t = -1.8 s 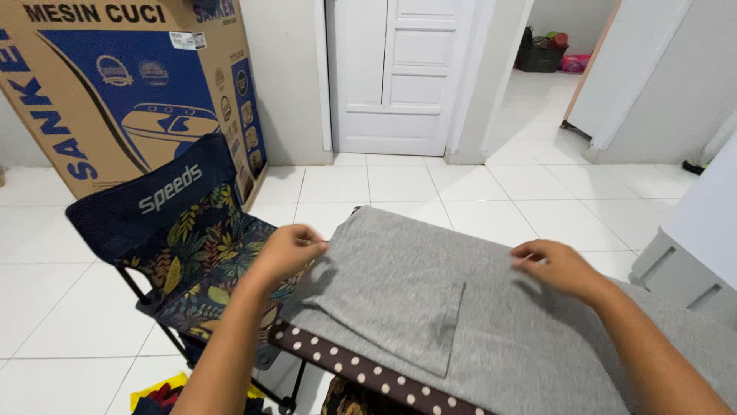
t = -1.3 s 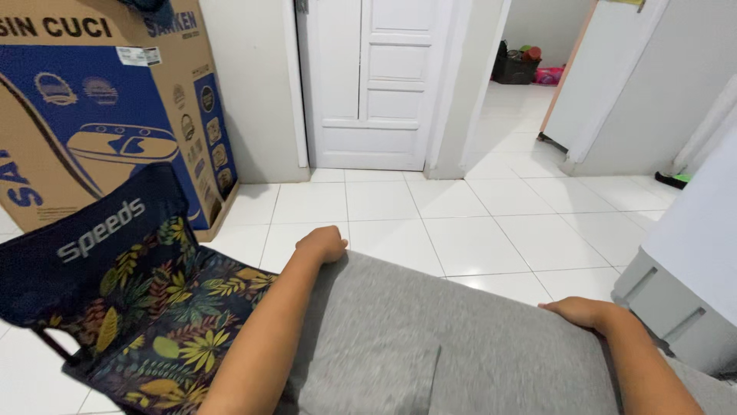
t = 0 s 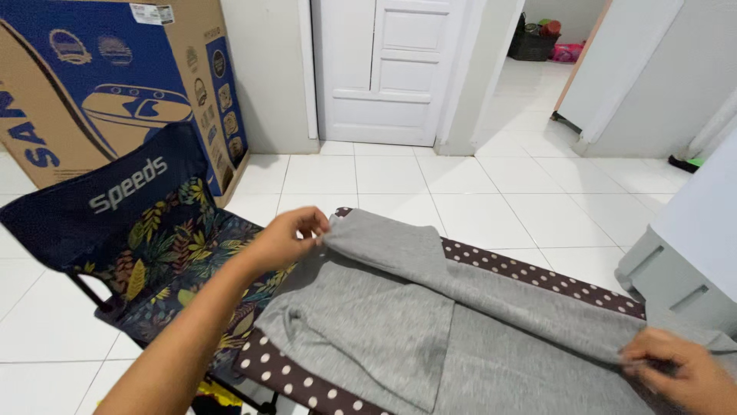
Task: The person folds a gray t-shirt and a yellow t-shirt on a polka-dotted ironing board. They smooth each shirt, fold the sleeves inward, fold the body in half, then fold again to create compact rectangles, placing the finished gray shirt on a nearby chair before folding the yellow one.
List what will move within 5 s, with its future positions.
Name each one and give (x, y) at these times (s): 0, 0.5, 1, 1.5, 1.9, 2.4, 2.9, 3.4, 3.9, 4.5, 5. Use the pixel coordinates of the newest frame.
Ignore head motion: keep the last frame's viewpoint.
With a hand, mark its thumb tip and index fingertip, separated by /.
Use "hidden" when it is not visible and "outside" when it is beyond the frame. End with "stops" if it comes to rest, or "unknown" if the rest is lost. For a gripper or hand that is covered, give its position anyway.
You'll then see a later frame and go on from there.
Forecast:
gray t-shirt: (489, 334) (485, 353) (496, 354) (504, 350) (511, 359) (499, 360) (504, 358) (518, 370) (509, 368) (510, 372) (492, 355)
left hand: (320, 242)/(324, 233) (287, 336)/(294, 317) (337, 255)/(333, 251) (344, 254)/(322, 241) (344, 222)/(334, 226) (323, 260)/(317, 245) (445, 338)/(468, 316) (441, 339)/(462, 320) (440, 339)/(460, 321) (456, 343)/(465, 320) (352, 321)/(348, 280)
right hand: (625, 367)/(625, 357) (610, 375)/(609, 366) (606, 377)/(604, 371) (597, 378)/(598, 366) (611, 354)/(613, 350) (609, 414)/(601, 404) outside/(596, 383) outside outside outside (440, 269)/(445, 262)

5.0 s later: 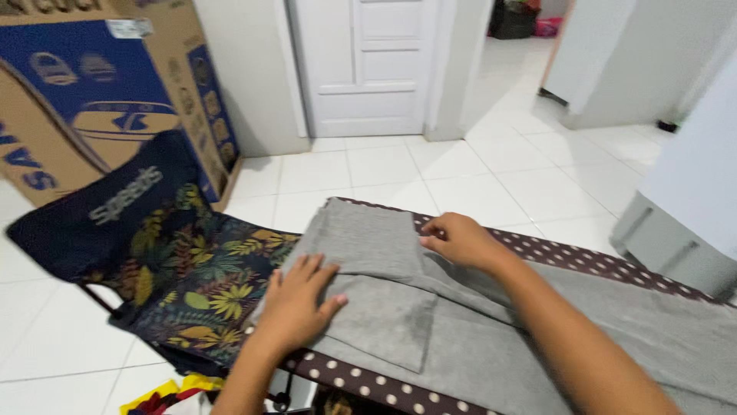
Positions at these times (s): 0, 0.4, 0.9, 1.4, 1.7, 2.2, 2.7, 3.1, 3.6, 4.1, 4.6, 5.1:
gray t-shirt: (478, 317) (445, 303) (455, 302) (469, 310) (465, 311) (467, 333) (461, 331) (473, 313) (478, 301) (469, 309) (506, 326) (500, 322)
left hand: (344, 299)/(336, 262) (342, 299)/(332, 267) (265, 246)/(285, 239) (340, 210)/(320, 197) (321, 213)/(301, 193) (266, 314)/(248, 304) (289, 337)/(260, 308) (326, 215)/(332, 216) (343, 215)/(344, 210) (426, 261)/(428, 256) (477, 314)/(465, 270) (472, 312)/(462, 269)
right hand: (424, 243)/(429, 237) (382, 220)/(388, 208) (386, 329)/(361, 308) (475, 276)/(473, 271) (471, 282)/(468, 274) (410, 304)/(395, 281) (319, 387)/(324, 322) (394, 278)/(396, 252) (467, 263)/(479, 234) (476, 268)/(484, 237) (566, 326)/(575, 292) (710, 346)/outside

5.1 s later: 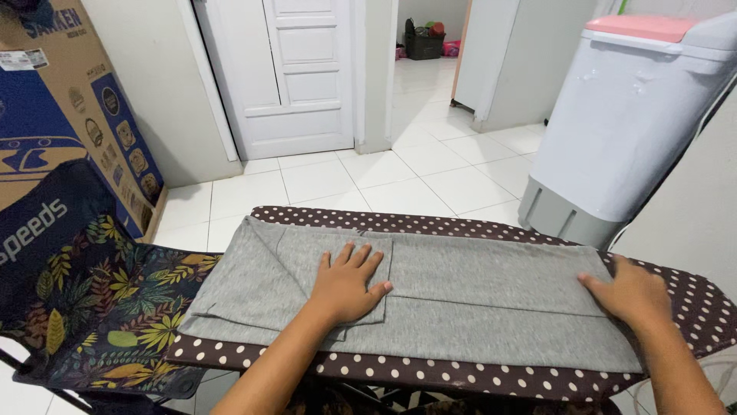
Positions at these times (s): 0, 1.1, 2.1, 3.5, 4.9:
gray t-shirt: (420, 294) (419, 289) (418, 288) (399, 287) (398, 286)
left hand: (388, 285)/(378, 251) (478, 309)/(470, 270) (395, 236)/(418, 236) (321, 253)/(320, 220) (363, 293)/(367, 259)
right hand: (578, 281)/(615, 264) (630, 261)/(619, 263) (391, 254)/(392, 223) (471, 230)/(471, 237) (470, 281)/(498, 250)

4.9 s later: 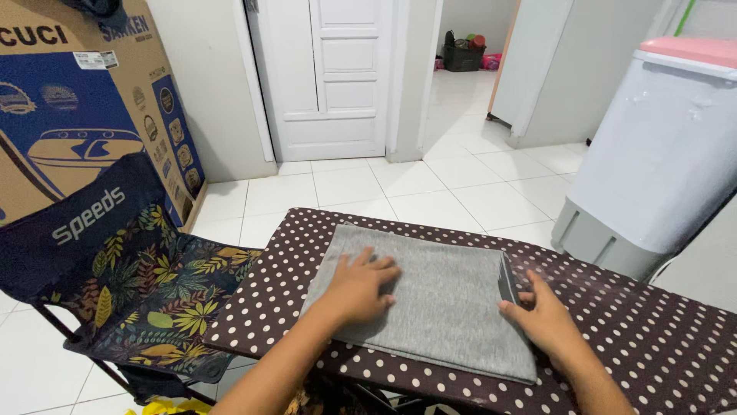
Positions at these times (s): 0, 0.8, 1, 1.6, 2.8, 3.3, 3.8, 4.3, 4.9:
gray t-shirt: (426, 300) (443, 294) (424, 293) (407, 293) (407, 291) (400, 214) (433, 239) (447, 265) (459, 282)
left hand: (391, 303)/(396, 269) (451, 351)/(451, 259) (427, 321)/(431, 277) (373, 282)/(371, 241) (418, 297)/(396, 260) (401, 235)/(445, 223) (394, 233)/(432, 213) (381, 239)/(396, 232) (395, 260)/(387, 248)
right hand: (501, 303)/(531, 273) (468, 236)/(479, 176) (417, 243)/(424, 187) (428, 236)/(440, 215) (430, 272)/(444, 245) (432, 247)/(408, 184) (502, 228)/(508, 226) (503, 260)/(526, 234) (513, 269)/(525, 282)

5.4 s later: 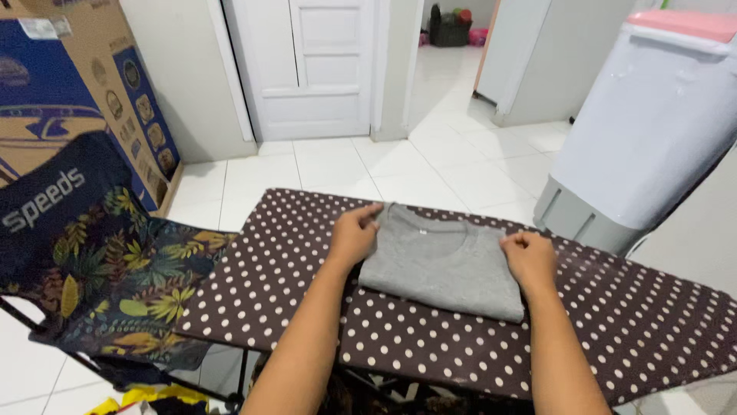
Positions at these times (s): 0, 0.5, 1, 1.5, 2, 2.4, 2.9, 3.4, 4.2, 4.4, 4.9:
gray t-shirt: (442, 263) (443, 265) (440, 263) (446, 265) (449, 259) (432, 247) (293, 226) (188, 276) (198, 290) (197, 294) (169, 282)
left hand: (377, 227)/(381, 208) (383, 219)/(384, 202) (413, 248)/(393, 219) (388, 240)/(370, 238) (382, 224)/(371, 221) (353, 226)/(360, 204) (171, 222)/(206, 212) (100, 281)/(122, 270) (167, 296)/(153, 293) (169, 301)/(155, 302) (131, 329)/(99, 325)
right hand: (504, 242)/(507, 247) (509, 232)/(518, 227) (462, 249)/(478, 229) (490, 252)/(514, 248) (496, 242)/(498, 246) (480, 245)/(481, 213) (316, 194)/(317, 169) (198, 221)/(194, 209) (220, 229)/(213, 221) (220, 231)/(212, 223) (155, 234)/(152, 221)

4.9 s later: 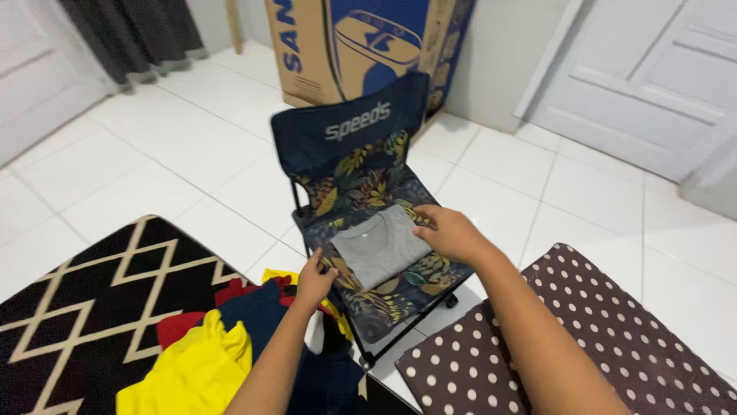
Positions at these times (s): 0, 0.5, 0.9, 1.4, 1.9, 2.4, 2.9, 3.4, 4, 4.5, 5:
yellow printed t-shirt: (193, 371) (193, 371) (193, 371) (194, 409) (167, 408) (214, 340) (209, 363) outside hidden outside outside
left hand: (338, 270)/(321, 248) (255, 324)/(243, 290) (211, 371)/(207, 358) (208, 377)/(207, 358) (240, 400)/(187, 383) (157, 384)/(147, 361) (195, 342)/(181, 320) outside unknown
right hand: (415, 230)/(417, 210) (282, 320)/(287, 277) (239, 366)/(242, 329) (248, 388)/(248, 370) (199, 363)/(199, 363) (305, 270)/(299, 264) (277, 332)/(286, 295) outside unknown

